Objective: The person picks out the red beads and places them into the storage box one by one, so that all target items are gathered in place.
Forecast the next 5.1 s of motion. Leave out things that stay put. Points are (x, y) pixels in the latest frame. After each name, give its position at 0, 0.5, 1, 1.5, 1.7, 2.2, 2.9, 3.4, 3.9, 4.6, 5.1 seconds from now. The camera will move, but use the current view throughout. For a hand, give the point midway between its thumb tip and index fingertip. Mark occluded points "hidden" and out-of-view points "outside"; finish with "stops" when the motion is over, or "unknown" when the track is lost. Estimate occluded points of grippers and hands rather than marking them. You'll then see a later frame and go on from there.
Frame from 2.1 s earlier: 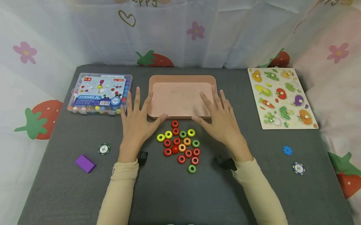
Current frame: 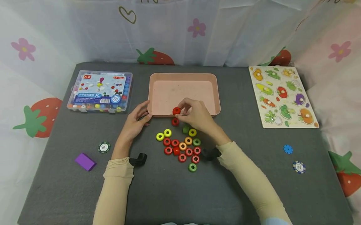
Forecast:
red ring bead: (197, 151) (197, 151) (197, 151) (199, 152) (200, 153) (194, 118) (185, 106) stops
red ring bead: (168, 150) (168, 150) (168, 150) (168, 150) (168, 150) (168, 150) (168, 150) (168, 150) (168, 150) (178, 118) (194, 105)
right hand: (175, 113) (175, 108) (179, 114) (195, 150) (195, 151) (191, 120) (182, 107) (175, 126) (167, 147) (175, 120) (190, 106)

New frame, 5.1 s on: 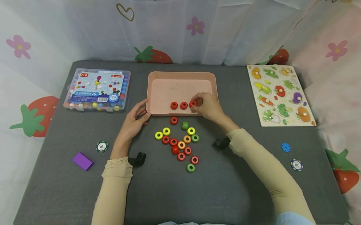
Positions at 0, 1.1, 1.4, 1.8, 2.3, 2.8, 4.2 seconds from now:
red ring bead: (173, 142) (174, 142) (174, 142) (181, 114) (200, 98) (198, 101) (197, 100)
red ring bead: (175, 150) (175, 150) (175, 150) (175, 150) (175, 150) (175, 150) (182, 114)
right hand: (189, 105) (169, 141) (169, 140) (177, 116) (194, 99) (190, 102) (177, 116)

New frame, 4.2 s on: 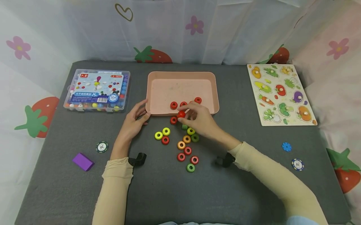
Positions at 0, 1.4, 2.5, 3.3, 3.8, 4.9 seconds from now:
red ring bead: (181, 114) (191, 98) stops
red ring bead: (174, 120) (174, 120) (174, 128) (184, 95) stops
red ring bead: (165, 140) (165, 140) (165, 140) (165, 140) (165, 140) (169, 125)
right hand: (176, 116) (181, 103) (170, 128) (181, 95) (175, 107) (169, 126)

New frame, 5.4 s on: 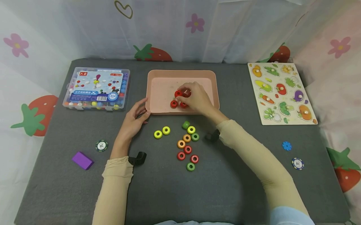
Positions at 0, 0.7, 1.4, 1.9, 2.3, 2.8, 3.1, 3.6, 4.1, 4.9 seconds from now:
red ring bead: (178, 94) (171, 98) stops
red ring bead: (187, 149) (187, 149) (187, 149) (190, 119) (193, 103) (190, 102) stops
red ring bead: (181, 156) (181, 156) (181, 156) (181, 156) (181, 156) (181, 156) (181, 156) (181, 156) (178, 147) (179, 95)
right hand: (176, 96) (179, 109) (186, 148) (189, 121) (191, 107) (187, 103) (185, 109) (179, 150) (176, 145) (176, 97)

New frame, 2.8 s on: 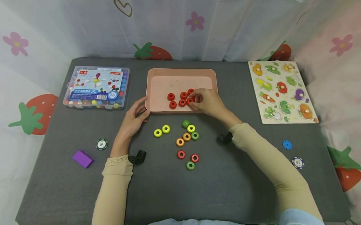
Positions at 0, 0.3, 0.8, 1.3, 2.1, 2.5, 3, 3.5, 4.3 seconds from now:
red ring bead: (180, 154) (180, 154) (180, 155) (178, 146) (179, 94) (176, 99) stops
red ring bead: (195, 158) (195, 158) (195, 158) (195, 158) (195, 158) (195, 158) (195, 158) (194, 158) (198, 101)
right hand: (187, 102) (185, 108) (179, 149) (176, 144) (175, 95) (177, 96) (181, 124) (191, 156) (194, 103)

